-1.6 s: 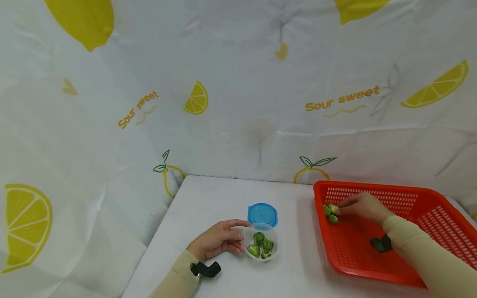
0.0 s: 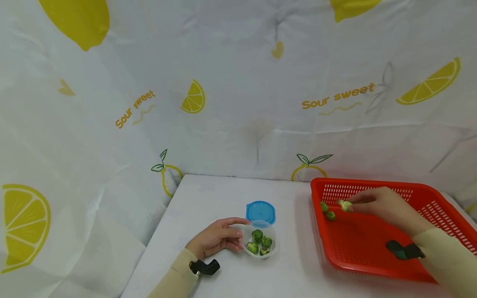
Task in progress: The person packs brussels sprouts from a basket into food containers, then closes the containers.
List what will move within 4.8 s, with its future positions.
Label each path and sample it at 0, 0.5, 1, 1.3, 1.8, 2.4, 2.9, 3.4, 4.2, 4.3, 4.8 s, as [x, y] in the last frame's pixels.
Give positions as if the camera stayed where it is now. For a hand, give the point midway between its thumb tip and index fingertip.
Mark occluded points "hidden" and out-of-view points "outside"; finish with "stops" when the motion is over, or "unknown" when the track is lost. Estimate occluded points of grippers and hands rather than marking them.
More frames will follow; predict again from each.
brussels sprout: [346, 206] [320, 209] [279, 219] [263, 225] [256, 233] [254, 236] stops
right hand: [355, 207] [327, 211] [285, 220] [270, 227] [262, 233] [260, 237] [260, 235] [291, 222] [341, 209] [341, 210] [339, 213]

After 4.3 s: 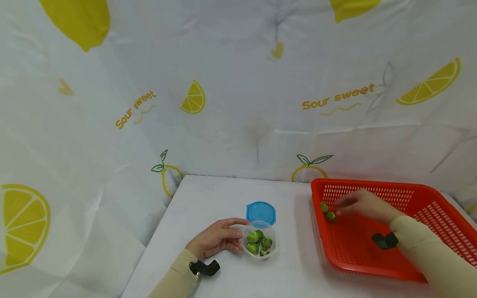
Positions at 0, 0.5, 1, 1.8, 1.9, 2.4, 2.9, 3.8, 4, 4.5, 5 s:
brussels sprout: [330, 216] [330, 215] [330, 215] [331, 216] [333, 216] [343, 214] [333, 216] [273, 228] [264, 232] [255, 237] [255, 241]
right hand: [342, 211] [339, 214] [337, 215] [338, 215] [339, 215] [349, 214] [340, 217] [279, 228] [270, 232] [261, 238] [261, 243]

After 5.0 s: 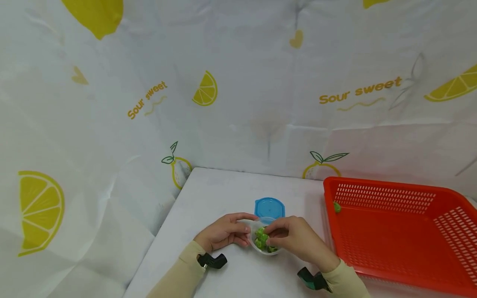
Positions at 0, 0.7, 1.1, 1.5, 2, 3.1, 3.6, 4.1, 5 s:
right hand: [271, 241] [270, 243] [271, 240] [294, 225] [342, 203] [346, 207] stops

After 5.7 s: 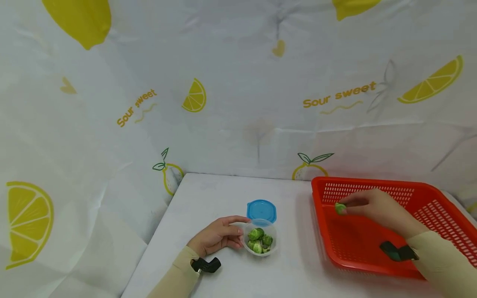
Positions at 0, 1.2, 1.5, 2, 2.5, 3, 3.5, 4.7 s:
brussels sprout: [341, 209] [279, 218] [268, 225] [264, 232] [264, 234] stops
left hand: [251, 227] [251, 226] [251, 226] [251, 227] [250, 226] [250, 226] [251, 226] [251, 208]
right hand: [346, 210] [284, 219] [273, 226] [269, 233] [269, 235] [270, 235] [271, 216] [282, 213]

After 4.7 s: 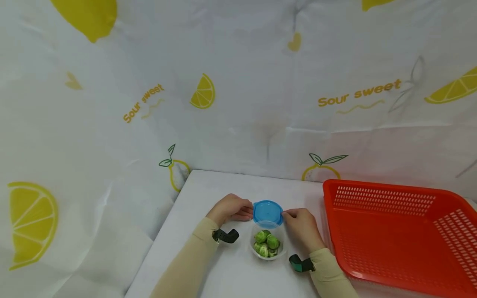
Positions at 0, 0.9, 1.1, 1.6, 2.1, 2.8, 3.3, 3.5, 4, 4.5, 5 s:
blue plastic container lid: [268, 214] [268, 209] [268, 206] [265, 201] [263, 213] [265, 227] [266, 235] stops
left hand: [259, 209] [258, 206] [259, 203] [254, 197] [250, 206] [255, 219] [257, 225] [257, 227] stops
right hand: [290, 215] [290, 211] [292, 207] [291, 202] [289, 216] [290, 229] [290, 235] stops

